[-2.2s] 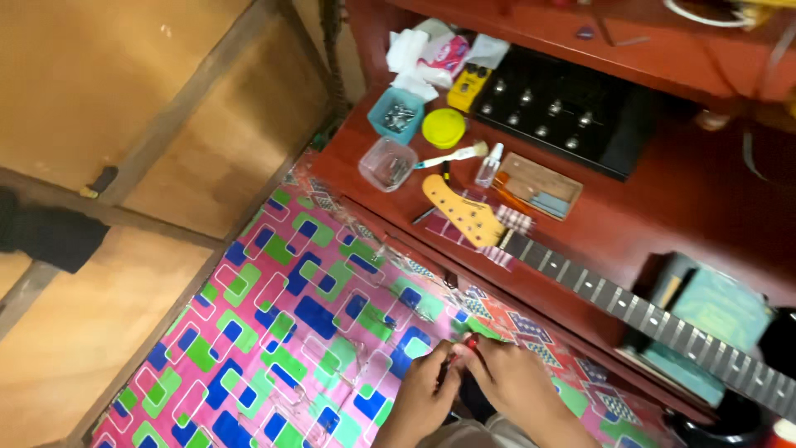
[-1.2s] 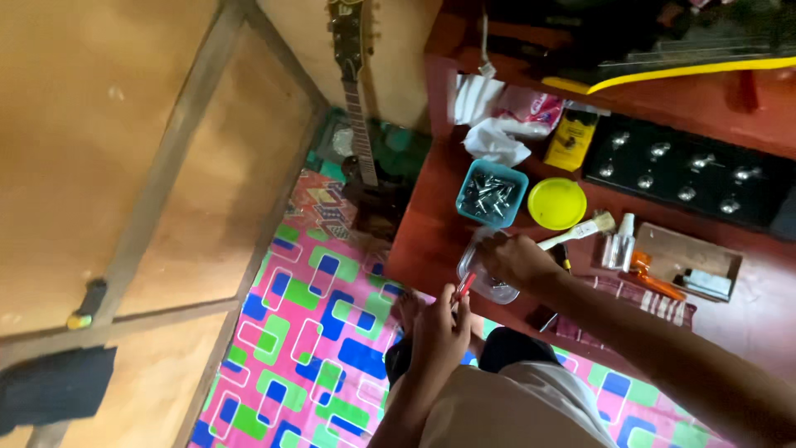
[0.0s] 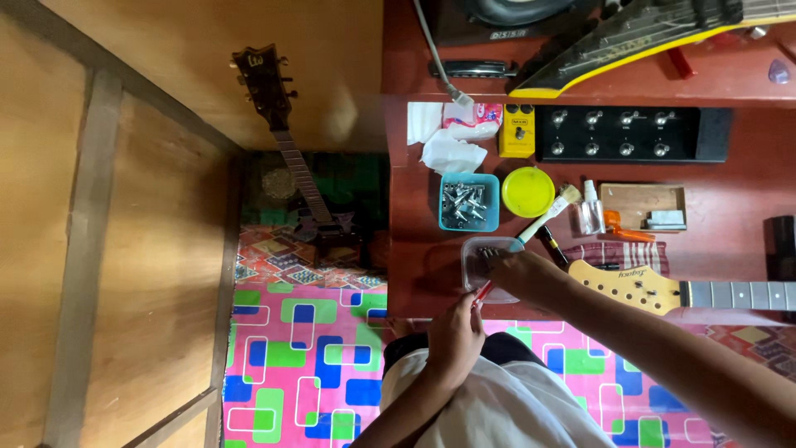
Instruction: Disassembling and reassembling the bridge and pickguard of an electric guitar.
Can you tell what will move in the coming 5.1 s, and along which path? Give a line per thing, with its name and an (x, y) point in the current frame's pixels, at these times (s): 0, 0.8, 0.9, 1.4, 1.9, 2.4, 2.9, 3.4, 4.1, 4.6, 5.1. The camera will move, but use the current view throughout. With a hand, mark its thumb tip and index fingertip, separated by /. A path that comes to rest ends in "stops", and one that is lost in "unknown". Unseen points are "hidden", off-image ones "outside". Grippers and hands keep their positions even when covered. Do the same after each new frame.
red-handled screwdriver: (483, 291) (477, 289) (479, 291) (513, 295) (789, 400) outside outside outside outside outside outside
left hand: (475, 310)/(476, 296) (476, 304)/(474, 282) (476, 305)/(475, 292) (521, 302)/(516, 301) (785, 409)/(791, 402) outside outside outside outside outside outside
right hand: (505, 264)/(492, 267) (497, 278)/(492, 272) (499, 277)/(492, 274) (524, 295)/(517, 295) (728, 393)/(737, 401) outside outside outside outside outside outside

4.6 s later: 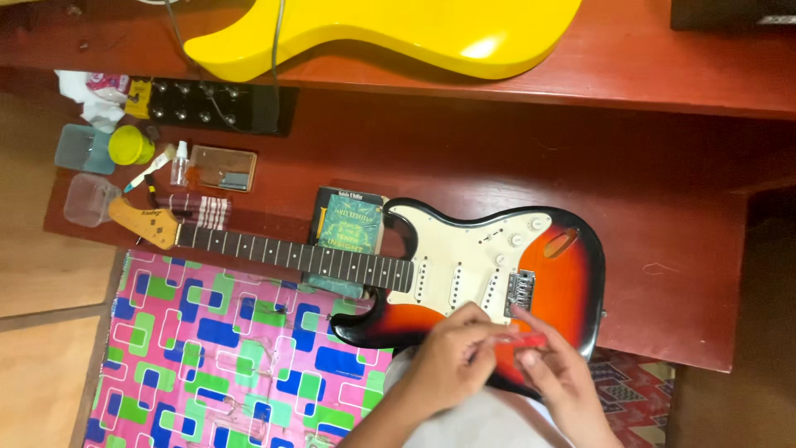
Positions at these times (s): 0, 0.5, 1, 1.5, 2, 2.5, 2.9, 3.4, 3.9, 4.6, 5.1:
red-handled screwdriver: (522, 340) (595, 343) (581, 335) (562, 325) (544, 308) (550, 302) (544, 311) (558, 310) (559, 309) (553, 308) (544, 299)
left hand: (480, 332)/(509, 321) (508, 310)/(512, 295) (509, 303)/(511, 298) (530, 306)/(546, 291) (553, 319)/(559, 300) (556, 315)/(559, 293) (555, 317)/(564, 301) (566, 324)/(569, 305) (543, 320)/(554, 304) (546, 316)/(554, 310) (539, 313)/(555, 314)
right hand: (527, 345)/(518, 307) (600, 334)/(584, 332) (580, 327)/(573, 325) (538, 318)/(556, 319) (555, 328)/(548, 315) (547, 309)/(545, 275) (532, 311)/(535, 295) (550, 317)/(550, 293) (543, 310)/(563, 303) (543, 318)/(567, 315) (549, 313)/(560, 309)

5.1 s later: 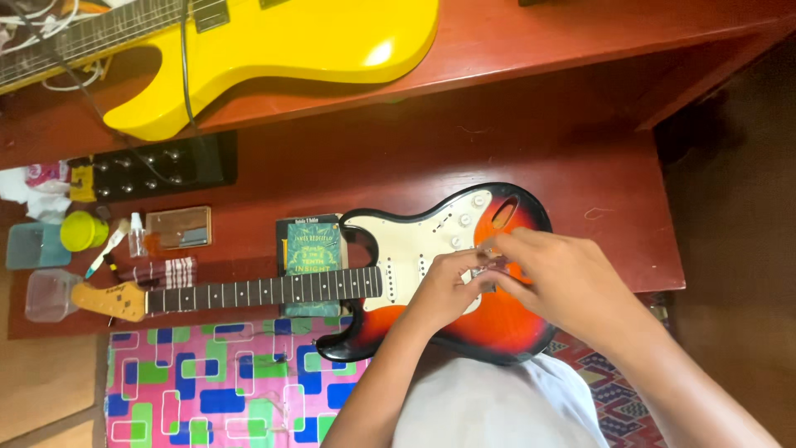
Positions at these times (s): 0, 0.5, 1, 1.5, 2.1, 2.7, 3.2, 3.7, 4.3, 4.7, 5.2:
red-handled screwdriver: (493, 264) (491, 270) (477, 268) (480, 265) (476, 269) (483, 276) (487, 268) (481, 270) (496, 283) (508, 290) (526, 289)
left hand: (494, 278)/(507, 274) (497, 278)/(506, 275) (490, 277)/(501, 274) (482, 271)/(493, 272) (483, 277)/(493, 269) (485, 280)/(496, 281) (491, 280)/(503, 258) (455, 280)/(471, 260) (320, 247)/(324, 229) (315, 244)/(322, 234) (313, 242)/(322, 237)
right hand: (498, 274)/(507, 268) (503, 276)/(507, 273) (496, 267)/(512, 270) (499, 270)/(500, 263) (492, 270)/(503, 265) (503, 281)/(503, 269) (509, 280)/(512, 274) (482, 282)/(501, 280) (489, 279)/(494, 272) (501, 276)/(513, 294) (514, 288)/(523, 287)

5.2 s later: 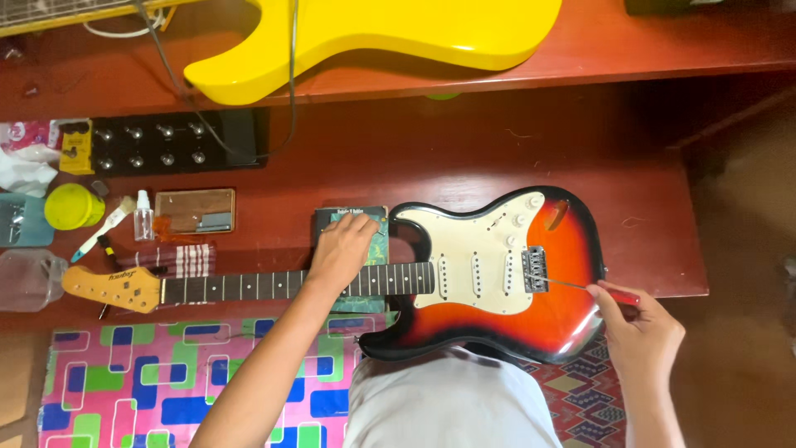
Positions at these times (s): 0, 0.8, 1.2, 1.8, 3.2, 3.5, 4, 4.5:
red-handled screwdriver: (602, 291) (634, 299) (569, 284) (544, 268) (612, 272) (609, 278) (605, 283) (601, 284)
left hand: (362, 236)/(372, 231) (413, 257)/(417, 256) (536, 279)/(541, 278) (524, 272)/(522, 269) (528, 273)/(535, 269) stops
right hand: (590, 290)/(595, 289) (622, 284)/(607, 279) (555, 294)/(547, 281) (540, 278)/(532, 272) (607, 260)/(589, 275) (601, 265)/(586, 286) (600, 268)/(586, 290) (595, 272)/(581, 292)

